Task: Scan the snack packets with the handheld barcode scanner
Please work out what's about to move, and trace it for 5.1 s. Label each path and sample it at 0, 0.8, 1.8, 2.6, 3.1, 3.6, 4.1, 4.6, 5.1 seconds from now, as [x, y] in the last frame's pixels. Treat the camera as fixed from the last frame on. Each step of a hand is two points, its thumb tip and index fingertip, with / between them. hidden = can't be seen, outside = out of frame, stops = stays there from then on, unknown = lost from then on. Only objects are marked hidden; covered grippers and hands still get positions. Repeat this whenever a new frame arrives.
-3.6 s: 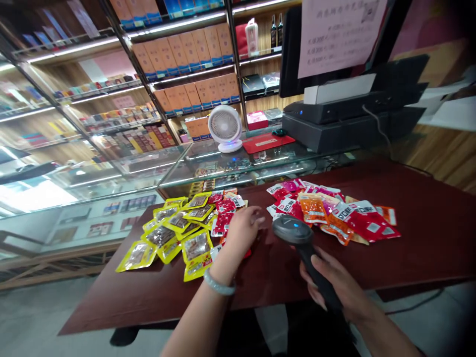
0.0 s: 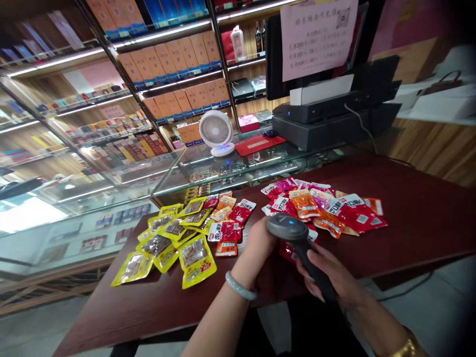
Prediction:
handheld barcode scanner: [299, 242] [289, 245] [304, 239] [274, 248] [272, 248] [276, 244] [307, 232] [314, 229] [270, 232]
red and white snack packet: [242, 211] [252, 209] hidden [286, 210] [286, 210] [286, 210] hidden hidden hidden
red and white snack packet: [225, 232] [225, 232] [225, 232] [227, 234] [220, 228] [235, 231] [279, 214] [281, 205] [279, 208]
left hand: [280, 227]/[281, 224] [243, 210]/[240, 209] [278, 224]/[284, 219] [232, 230]/[218, 225] [213, 225]/[214, 218] [232, 225]/[233, 225] [277, 204]/[278, 207] [281, 204]/[280, 200] [225, 205]/[215, 207]
right hand: [305, 250]/[298, 254] [296, 255]/[285, 250] [309, 251]/[305, 254] [279, 259]/[279, 261] [278, 259]/[274, 258] [281, 254]/[275, 254] [311, 240]/[304, 242] [320, 240]/[320, 251] [274, 242]/[272, 243]

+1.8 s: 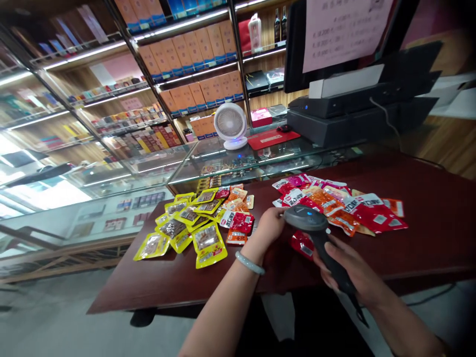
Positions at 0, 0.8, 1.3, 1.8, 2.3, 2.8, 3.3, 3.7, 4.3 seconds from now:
handheld barcode scanner: [316, 232] [285, 238] [283, 239] [287, 234] [320, 225] [328, 223] [282, 222] [263, 202] [262, 181]
red and white snack packet: [238, 222] [241, 221] [234, 216] [249, 219] [291, 206] [295, 197] [293, 200] hidden hidden
orange snack packet: hidden hidden hidden [237, 195] [237, 195] [237, 195] [237, 195] [238, 190] [242, 186]
left hand: [288, 217]/[295, 213] [242, 220]/[229, 214] [225, 213]/[225, 207] [244, 215]/[244, 215] [289, 197]/[289, 201] [293, 198]/[292, 194] [236, 197]/[226, 197] [235, 189]/[232, 192] [237, 184]/[240, 183]
right hand: [321, 243]/[316, 246] [290, 248]/[289, 251] [289, 249]/[284, 248] [292, 244]/[286, 244] [325, 233]/[316, 236] [333, 234]/[332, 245] [286, 232]/[283, 234] [266, 203]/[261, 208] [265, 179]/[257, 187]

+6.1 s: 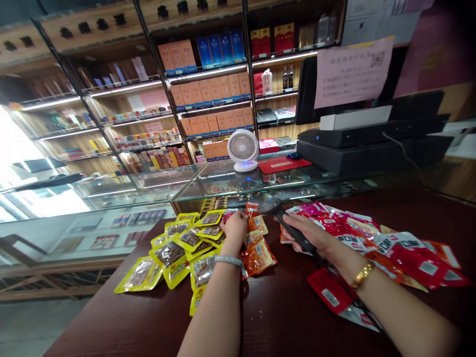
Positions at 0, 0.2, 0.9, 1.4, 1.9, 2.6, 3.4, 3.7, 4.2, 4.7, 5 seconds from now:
orange snack packet: [251, 210] [255, 212] [268, 219] [280, 226] [280, 226] hidden hidden hidden hidden hidden hidden
orange snack packet: [257, 227] [257, 227] [257, 227] [260, 228] [254, 216] [280, 228] hidden hidden hidden hidden hidden
orange snack packet: [254, 240] [254, 240] [254, 240] [254, 240] [254, 240] [259, 242] [260, 232] [259, 229] [268, 229] [264, 226] [261, 224]
right hand: [282, 215]/[284, 224] [284, 214]/[284, 223] [284, 216]/[282, 223] [283, 216]/[284, 224] [284, 215]/[290, 224] [285, 216]/[289, 224] [280, 222]/[280, 229] [281, 224]/[278, 229] [284, 221]/[284, 227] [281, 228]/[278, 228] [283, 226]/[283, 229]

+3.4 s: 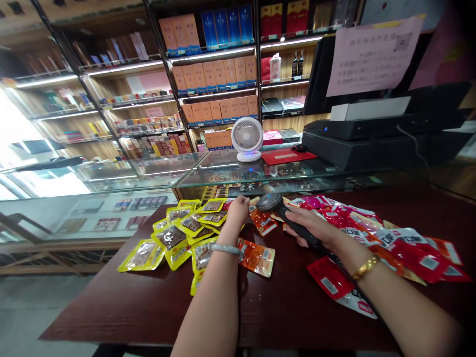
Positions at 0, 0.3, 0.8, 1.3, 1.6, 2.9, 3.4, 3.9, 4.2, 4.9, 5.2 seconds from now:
orange snack packet: [263, 220] [262, 217] [272, 217] [267, 214] [264, 213] [261, 220] [261, 220] hidden hidden hidden hidden
orange snack packet: [257, 258] [257, 258] [257, 258] [257, 258] [257, 258] [252, 206] [258, 209] hidden hidden hidden hidden
small red snack packet: [230, 205] [230, 205] [230, 205] [230, 205] [230, 205] [230, 205] [230, 205] [230, 205] [235, 208] [250, 214] [249, 212]
left hand: [249, 200]/[249, 206] [249, 201]/[250, 207] [260, 199]/[260, 204] unknown

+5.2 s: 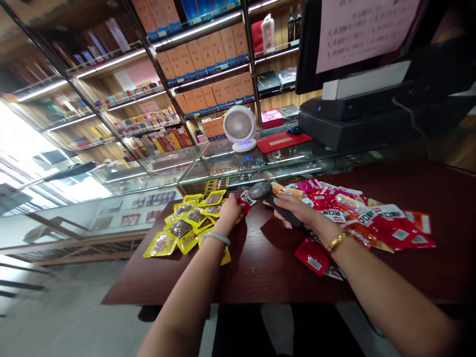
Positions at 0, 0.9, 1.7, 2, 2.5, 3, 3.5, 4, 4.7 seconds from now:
handheld barcode scanner: [270, 198] [269, 200] [266, 204] [263, 200] [269, 204] [287, 201] [271, 211] [269, 214] [289, 215]
small red snack packet: [245, 201] [255, 191] hidden hidden hidden hidden hidden hidden hidden
yellow snack packet: [214, 198] [214, 198] [215, 198] [213, 192] [259, 191] [275, 192] [296, 193] stops
yellow snack packet: [212, 210] [212, 210] [212, 210] [212, 210] [212, 210] [212, 210] [216, 212] [253, 192] [289, 209]
left hand: [244, 205]/[237, 200] [255, 196]/[255, 192] [218, 203]/[207, 198] [213, 197]/[210, 191] [247, 191]/[250, 186] unknown
right hand: [274, 200]/[274, 206] [274, 201]/[274, 207] [270, 204]/[271, 210] [267, 202]/[268, 207] [272, 207]/[274, 213] [289, 204]/[290, 210] [274, 215]/[275, 219] [271, 219]/[273, 223] [295, 221]/[295, 226]

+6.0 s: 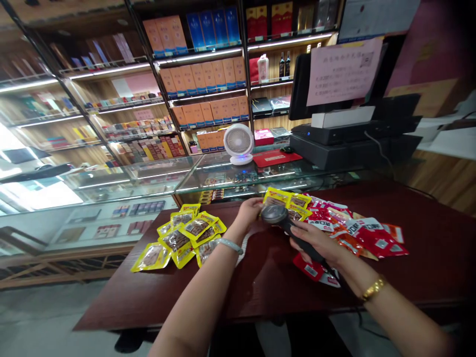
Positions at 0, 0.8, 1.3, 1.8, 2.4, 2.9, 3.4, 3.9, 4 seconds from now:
handheld barcode scanner: [284, 222] [261, 234] [256, 233] [276, 223] [260, 234] [256, 234] [276, 226] [249, 252] [248, 253]
yellow snack packet: [195, 228] [199, 226] [243, 207] [275, 203] [273, 215] [273, 215] hidden hidden hidden
yellow snack packet: [210, 224] [210, 224] [210, 224] [210, 224] [211, 231] [242, 215] [256, 217] [268, 218] [268, 218]
yellow snack packet: [208, 251] [208, 251] [208, 251] [208, 251] [208, 251] [208, 251] [208, 251] [207, 268] [208, 268]
left hand: [269, 204]/[271, 201] [202, 224]/[192, 219] [236, 211]/[232, 211] [259, 204]/[261, 202] [216, 229]/[208, 221] [237, 210]/[237, 208] unknown
right hand: [290, 228]/[288, 232] [265, 238]/[263, 240] [259, 238]/[258, 241] [280, 228]/[278, 231] [263, 240]/[263, 244] [260, 239]/[259, 242] [279, 233]/[276, 237] [251, 258]/[249, 259] [250, 258]/[248, 259]

